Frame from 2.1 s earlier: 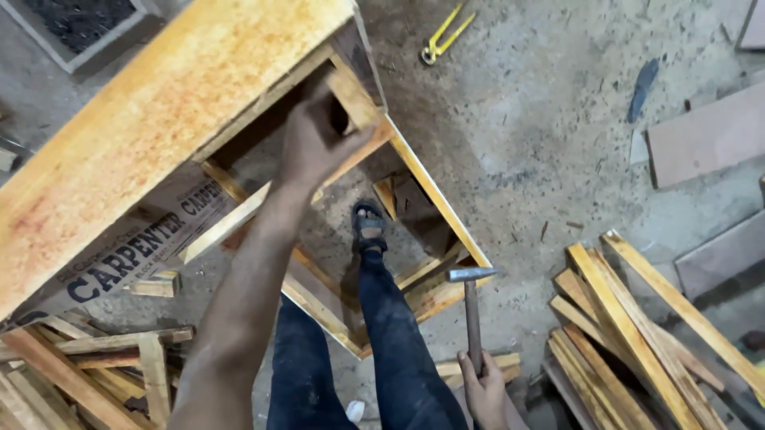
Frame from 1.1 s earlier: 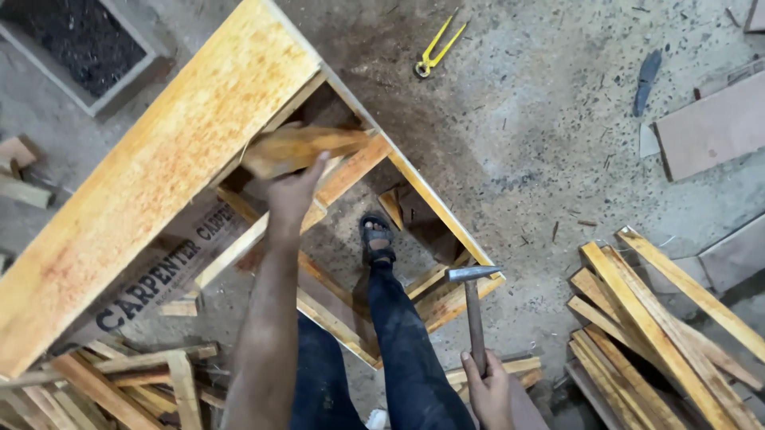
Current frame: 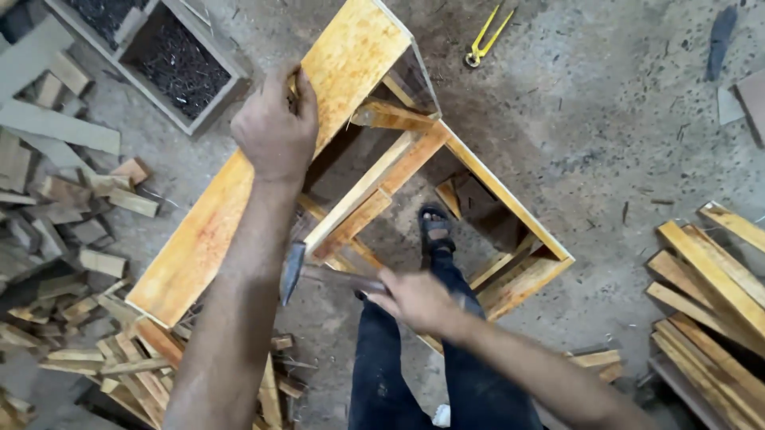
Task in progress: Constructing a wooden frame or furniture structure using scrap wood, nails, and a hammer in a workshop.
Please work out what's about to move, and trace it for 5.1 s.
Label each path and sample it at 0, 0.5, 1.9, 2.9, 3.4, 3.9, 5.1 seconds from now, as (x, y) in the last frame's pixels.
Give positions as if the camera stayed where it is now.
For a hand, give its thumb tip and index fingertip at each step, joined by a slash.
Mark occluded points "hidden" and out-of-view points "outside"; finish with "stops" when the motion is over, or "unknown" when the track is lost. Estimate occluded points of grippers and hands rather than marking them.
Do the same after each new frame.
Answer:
hammer with wooden handle: (331, 278) (386, 170) (421, 160) (428, 174) (469, 193) (501, 176) (519, 14)
handful of nails: (293, 98) (288, 98) (273, 102) (266, 125) (282, 136) (298, 146) hidden
left hand: (305, 74)/(297, 65) (299, 78)/(293, 71) (287, 83)/(279, 77) (274, 102)/(269, 98) (285, 105)/(277, 102) (316, 116)/(315, 115) (411, 49)/(409, 39)
right hand: (380, 291)/(395, 279) (390, 238)/(397, 222) (422, 210)/(433, 206) (443, 206)/(462, 204) (499, 191)/(521, 172) (505, 186)/(516, 176) (526, 115)/(515, 121)

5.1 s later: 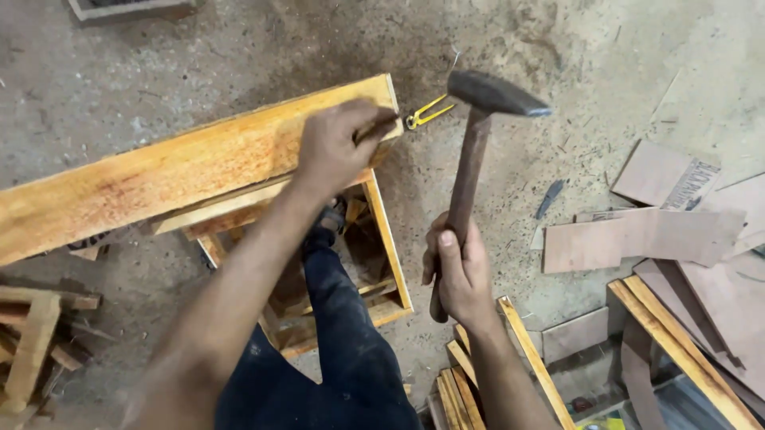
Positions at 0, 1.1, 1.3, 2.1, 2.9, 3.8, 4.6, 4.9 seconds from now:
hammer with wooden handle: (470, 167) (428, 183) (588, 255) (429, 193) (447, 156) (476, 153) (496, 135) (469, 118)
handful of nails: hidden (347, 117) (346, 116) (347, 119) hidden (435, 204) (417, 213) hidden
left hand: (393, 136)/(394, 127) (372, 112)/(373, 106) (359, 109)/(361, 104) (353, 107)/(356, 104) (378, 129)/(391, 136) (408, 178)/(432, 171) (429, 189)/(441, 189) (400, 147)/(396, 138)
right hand: (447, 232)/(437, 228) (451, 243)/(436, 260) (499, 264)/(469, 268) (437, 241)/(424, 264) (434, 209)/(428, 217) (455, 229)/(457, 228) (463, 203)/(460, 205) (462, 185)/(453, 188)

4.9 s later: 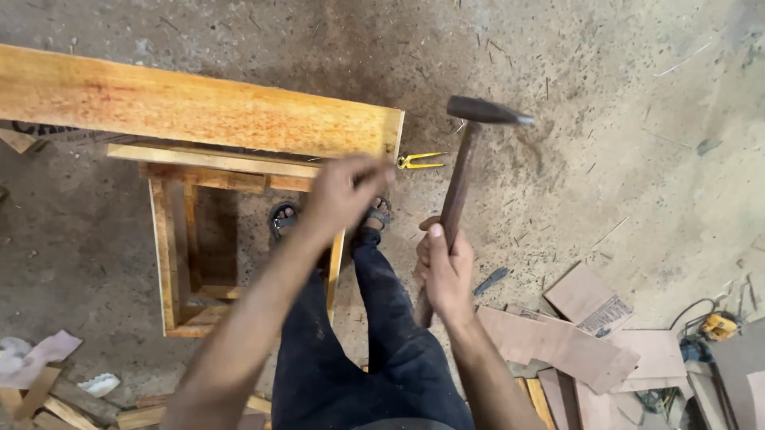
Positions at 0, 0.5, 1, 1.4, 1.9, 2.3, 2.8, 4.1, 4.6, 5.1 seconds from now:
hammer with wooden handle: (460, 177) (431, 188) (555, 133) (721, 279) (422, 200) (443, 186) (435, 235) (370, 192) (375, 170) (360, 184)
handful of nails: hidden hidden hidden (338, 130) (336, 156) (335, 175) (334, 196) (339, 251) hidden hidden
left hand: (394, 176)/(393, 166) (392, 140)/(385, 134) (382, 134)/(383, 131) (360, 109)/(361, 118) (360, 105)/(362, 117) (362, 102)/(364, 109) (325, 166)/(343, 168) (347, 235)/(352, 229) (349, 162)/(350, 158) (353, 168)/(360, 165)
right hand: (433, 230)/(423, 231) (454, 242)/(434, 260) (486, 238)/(474, 271) (490, 238)/(471, 271) (460, 237)/(439, 258) (452, 229)/(440, 244) (434, 277)/(413, 290) (364, 237)/(367, 238) (387, 200)/(392, 209) (378, 203)/(391, 215)

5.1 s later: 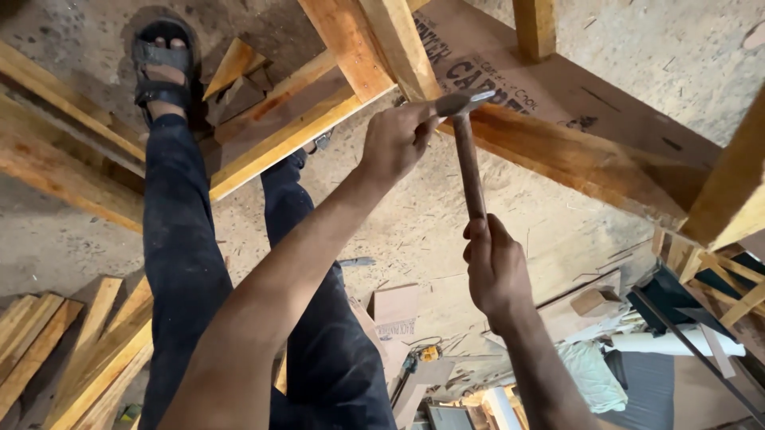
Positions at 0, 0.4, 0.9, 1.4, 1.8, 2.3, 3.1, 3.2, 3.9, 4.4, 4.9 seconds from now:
hammer with wooden handle: (469, 167) (502, 168) (441, 217) (432, 196) (455, 184) (450, 198) (443, 199) (455, 180) (471, 173) (538, 187) (484, 153)
left hand: (438, 113)/(445, 117) (445, 117)/(447, 115) (427, 118)/(442, 110) (434, 117)/(447, 111) (434, 118)/(447, 112) (436, 118)/(447, 113) (437, 116)/(447, 112) (436, 114)/(446, 108) (426, 126)/(431, 101) (429, 126)/(433, 104) (426, 117)/(428, 99)
right hand: (486, 225)/(469, 241) (496, 231)/(477, 244) (476, 243)/(485, 243) (459, 228)/(476, 228) (465, 225)/(482, 225) (470, 229)/(490, 229) (470, 227)/(491, 227) (470, 223)/(489, 227) (483, 225)/(467, 248) (492, 234)/(473, 249) (484, 213)/(469, 236)

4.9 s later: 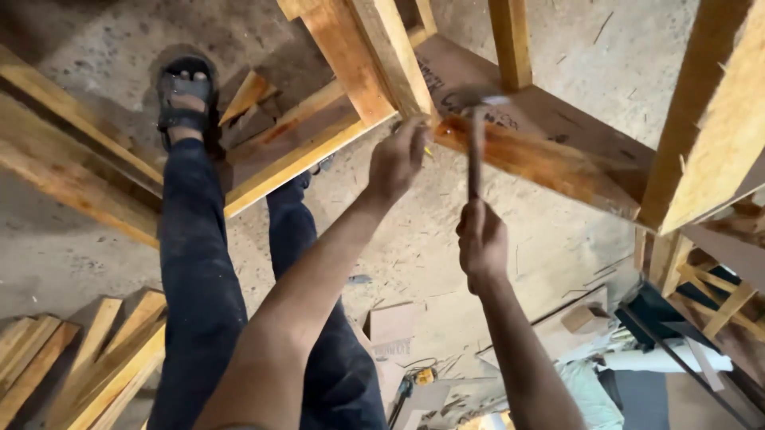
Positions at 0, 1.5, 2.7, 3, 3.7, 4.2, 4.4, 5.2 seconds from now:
hammer with wooden handle: (476, 158) (459, 186) (589, 325) (623, 330) (636, 342) (661, 366) (655, 366) (641, 367)
left hand: (426, 128)/(427, 114) (422, 71)/(397, 62) (437, 254)/(438, 260) (450, 243)/(448, 254) (460, 238)/(459, 253) (495, 281)/(498, 279) (534, 193)/(532, 187) (540, 171)/(531, 169)
right hand: (478, 208)/(466, 230) (470, 217)/(458, 239) (421, 278)/(421, 275) (435, 268)/(432, 266) (449, 269)/(446, 268) (475, 273)/(469, 273) (496, 275)/(477, 266) (483, 279)/(465, 285)

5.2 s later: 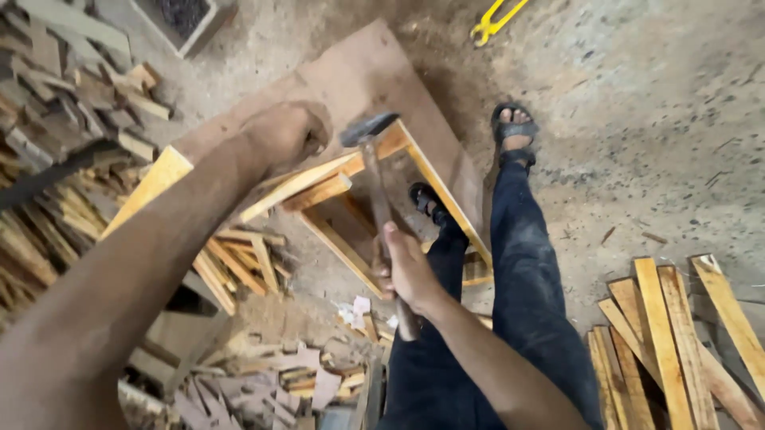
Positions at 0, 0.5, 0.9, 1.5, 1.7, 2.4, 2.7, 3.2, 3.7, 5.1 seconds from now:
hammer with wooden handle: (378, 197) (401, 96) (428, 54) (399, 109) (373, 154) (200, 221) (155, 259) (89, 314) (89, 314) (202, 177)
orange-brown wooden brace: hidden hidden hidden hidden hidden hidden hidden (279, 278) (218, 251) (222, 225)
left hand: (315, 148)/(321, 148) (280, 162)/(269, 163) (279, 159)/(252, 157) (279, 164)/(264, 164) (288, 163)/(273, 165) (358, 226)/(356, 227) (348, 200)/(357, 204) (296, 283)/(298, 266) (259, 280)/(251, 265) (233, 241)/(210, 227)
right hand: (403, 222)/(387, 254) (448, 201)/(427, 233) (416, 208)/(395, 238) (459, 196)/(439, 217) (430, 209)/(417, 229) (331, 187)/(334, 147) unknown

